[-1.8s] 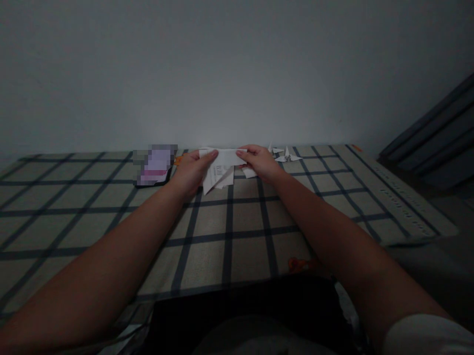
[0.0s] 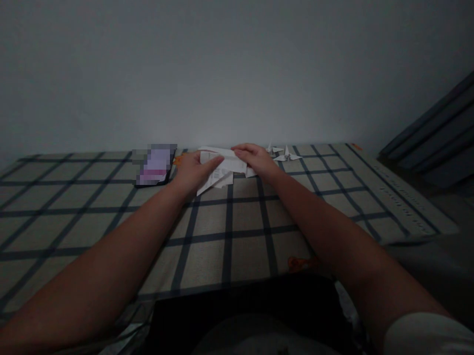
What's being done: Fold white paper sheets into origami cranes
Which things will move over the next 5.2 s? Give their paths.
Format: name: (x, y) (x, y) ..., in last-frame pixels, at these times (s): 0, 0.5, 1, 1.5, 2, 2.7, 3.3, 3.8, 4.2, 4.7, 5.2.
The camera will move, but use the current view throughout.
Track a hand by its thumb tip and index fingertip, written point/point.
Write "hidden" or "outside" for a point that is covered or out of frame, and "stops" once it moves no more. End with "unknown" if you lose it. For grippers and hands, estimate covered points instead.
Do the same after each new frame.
left hand: (224, 158)/(221, 158) (227, 162)/(225, 164) (227, 163)/(225, 164) (216, 154)/(215, 155) (215, 153)/(213, 156) (217, 159)/(215, 157) (212, 153)/(212, 152) (211, 150)/(211, 149) (210, 149)/(213, 149) (208, 148)/(209, 149) (223, 160)/(220, 158)
right hand: (233, 153)/(231, 155) (231, 160)/(232, 163) (229, 162)/(231, 163) (237, 156)/(238, 159) (239, 153)/(240, 158) (233, 161)/(236, 164) (238, 157)/(239, 159) (241, 154)/(242, 156) (241, 154)/(242, 156) (239, 152)/(241, 154) (235, 157)/(236, 160)

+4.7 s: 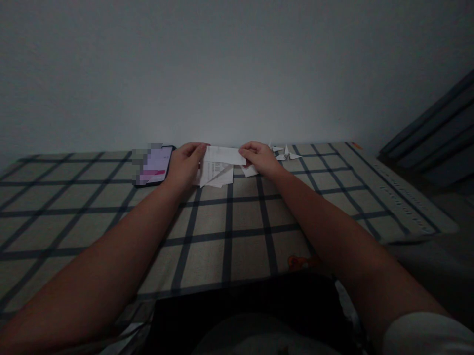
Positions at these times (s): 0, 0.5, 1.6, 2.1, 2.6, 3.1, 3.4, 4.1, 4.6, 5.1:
white printed paper sheet: (220, 160) (224, 166) (224, 161) (228, 159) (233, 169) stops
left hand: (207, 148)/(209, 149) (222, 159)/(220, 157) (205, 148)/(209, 156) (223, 161)/(220, 165) (229, 172)/(223, 177) (228, 173)/(223, 177) (229, 170)/(227, 175) (231, 166)/(227, 174) stops
right hand: (239, 151)/(240, 153) (235, 156)/(236, 159) (237, 152)/(238, 155) (242, 148)/(244, 155) (232, 159)/(234, 163) (233, 159)/(233, 164) (231, 160)/(233, 164) (232, 154)/(235, 161) (231, 152)/(232, 159) (233, 151)/(232, 151)

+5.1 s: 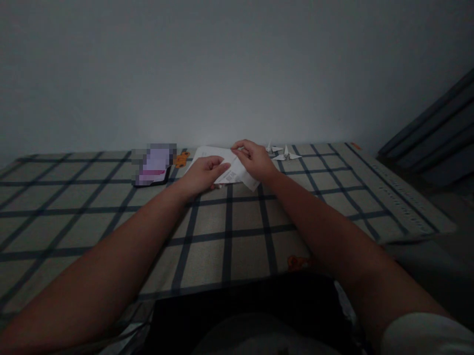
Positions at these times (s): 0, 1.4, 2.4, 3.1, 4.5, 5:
white printed paper sheet: (235, 170) (228, 167) (222, 166) (218, 164) (223, 174) (224, 165)
left hand: (231, 166)/(227, 174) (226, 162)/(221, 170) (220, 156)/(215, 161) (211, 153)/(206, 156) (220, 166)/(219, 165) (210, 155)/(210, 157)
right hand: (233, 152)/(232, 152) (234, 155)/(235, 160) (230, 156)/(238, 163) (234, 149)/(242, 163) (230, 161)/(238, 168) (237, 152)/(243, 160)

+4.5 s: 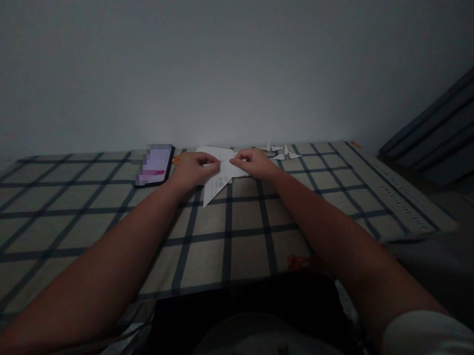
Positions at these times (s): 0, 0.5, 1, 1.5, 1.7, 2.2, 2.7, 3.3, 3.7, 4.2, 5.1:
white printed paper sheet: (222, 174) (223, 164) (222, 159) (219, 153) (217, 159) (226, 167) (227, 187) stops
left hand: (219, 165)/(218, 165) (210, 155)/(209, 156) (213, 149)/(212, 152) (213, 149)/(214, 153) (197, 134)/(222, 154) (224, 165)/(228, 167) (225, 168)/(223, 168) stops
right hand: (230, 161)/(238, 167) (237, 151)/(242, 160) (238, 144)/(243, 154) (241, 138)/(246, 150) (237, 142)/(241, 151) (235, 148)/(239, 152) (229, 164)/(230, 165) stops

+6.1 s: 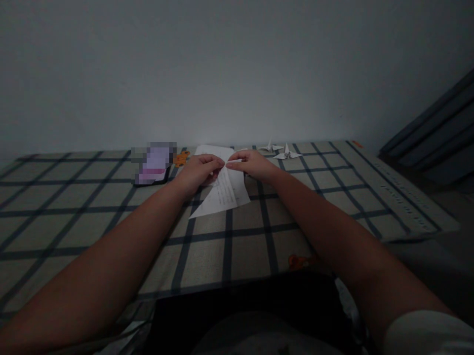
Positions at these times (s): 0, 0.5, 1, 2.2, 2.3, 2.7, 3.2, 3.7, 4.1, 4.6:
white printed paper sheet: (226, 187) (226, 186) (226, 185) (225, 184) (225, 183) (225, 181) (225, 180) stops

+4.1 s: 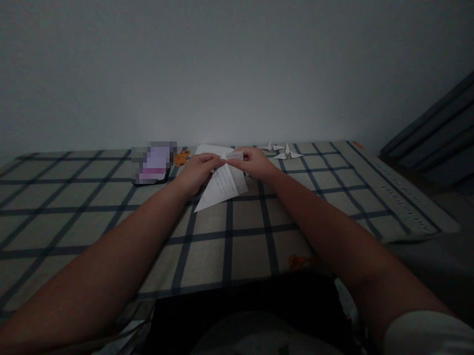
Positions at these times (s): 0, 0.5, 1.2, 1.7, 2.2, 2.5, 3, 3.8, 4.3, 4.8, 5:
white printed paper sheet: (226, 178) (226, 176) (225, 175) (225, 175) (226, 173) (225, 172) (225, 172) (225, 172) (225, 171) stops

